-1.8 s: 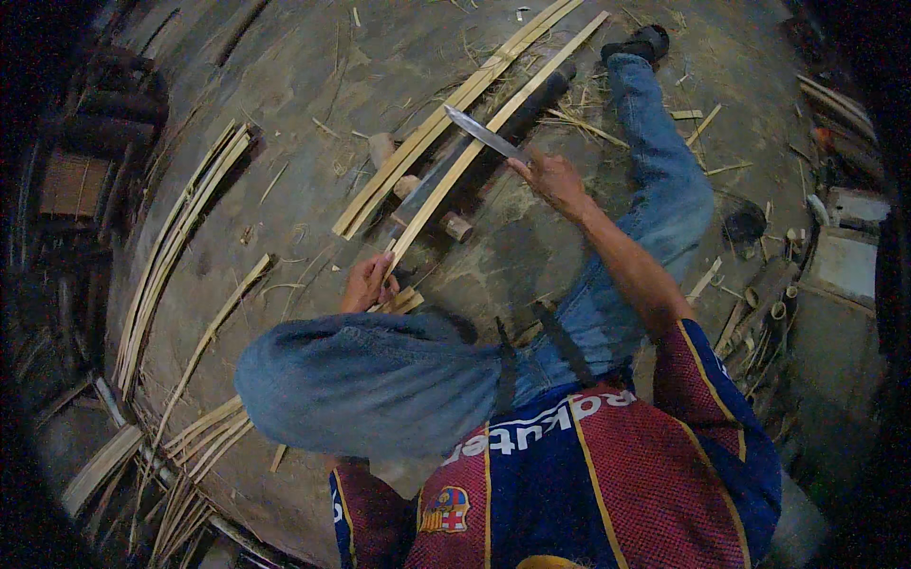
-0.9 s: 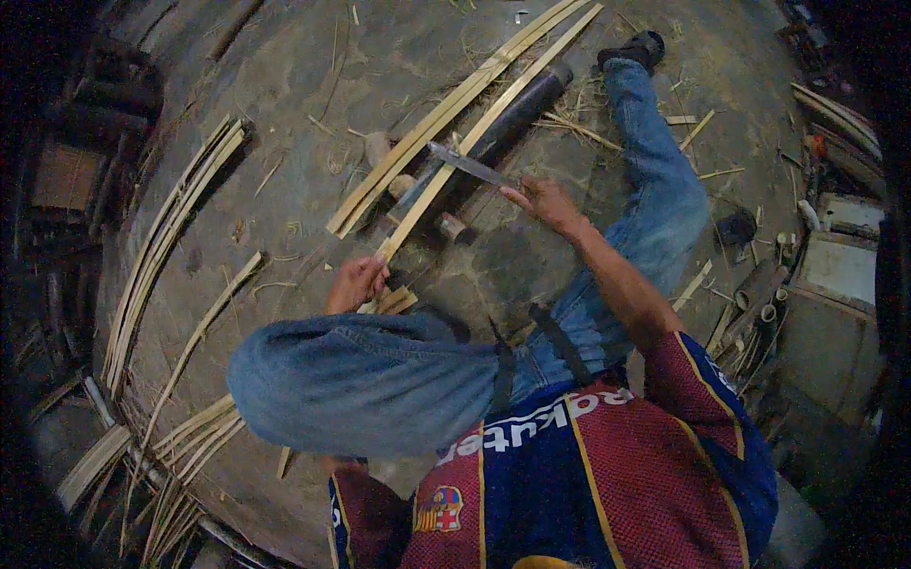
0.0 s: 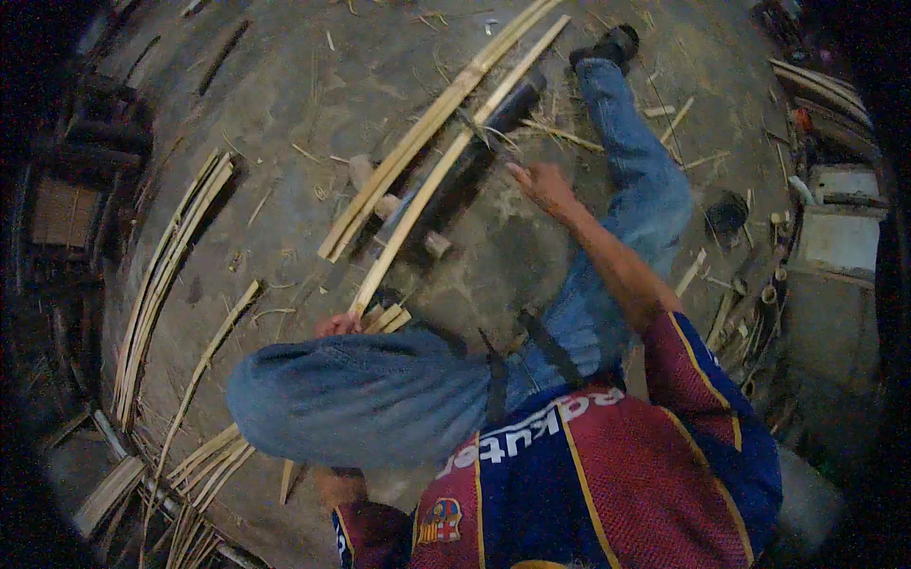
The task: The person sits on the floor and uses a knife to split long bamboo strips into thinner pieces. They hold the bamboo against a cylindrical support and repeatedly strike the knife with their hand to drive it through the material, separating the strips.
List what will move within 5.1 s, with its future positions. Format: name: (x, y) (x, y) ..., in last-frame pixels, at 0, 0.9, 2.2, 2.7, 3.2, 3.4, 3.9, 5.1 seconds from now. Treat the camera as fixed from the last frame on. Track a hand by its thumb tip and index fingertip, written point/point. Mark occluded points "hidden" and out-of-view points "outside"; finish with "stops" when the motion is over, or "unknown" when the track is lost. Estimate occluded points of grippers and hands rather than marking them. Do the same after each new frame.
long steel knife: (495, 144) (491, 133) (454, 209) (467, 185) (543, 121) (491, 151) (478, 152) (438, 223)
long bamboo strip: hidden hidden (405, 219) (409, 216) (402, 231) (390, 251) (389, 242) (382, 250)
right hand: (506, 176)/(523, 182) (500, 159)/(519, 174) (489, 206)/(510, 211) (498, 200)/(522, 204) (526, 167)/(543, 171) (511, 172)/(533, 182) (498, 176)/(499, 193) (470, 220)/(482, 223)

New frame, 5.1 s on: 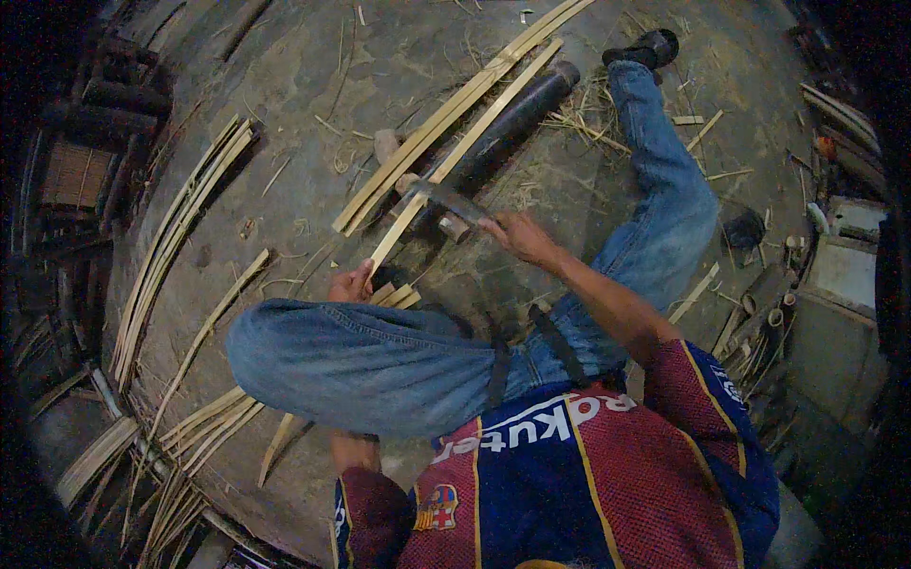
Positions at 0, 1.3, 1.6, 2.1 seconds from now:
long steel knife: (458, 206) (499, 167) (462, 197) (480, 170)

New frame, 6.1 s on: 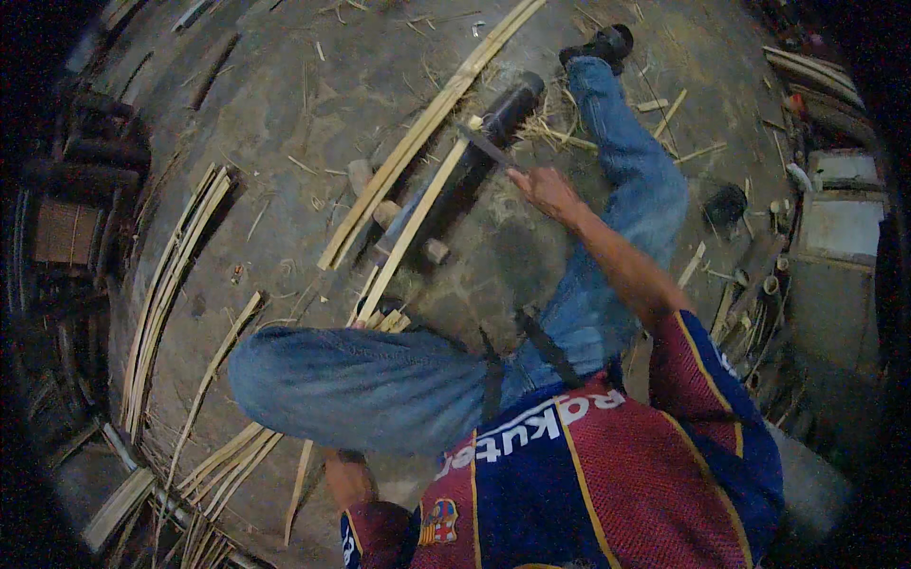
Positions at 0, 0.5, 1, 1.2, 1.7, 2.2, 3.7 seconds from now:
long steel knife: (494, 152) (523, 137) (487, 168) (449, 219) (457, 198) (457, 177) (436, 196)
long bamboo strip: hidden hidden (391, 273) (382, 282) (384, 284) (375, 288) (379, 276)
right hand: (506, 183)/(526, 194) (527, 165)/(544, 181) (498, 195)/(517, 204) (483, 224)/(502, 224) (489, 212)/(505, 210) (483, 197)/(506, 203) (468, 216)/(491, 216)

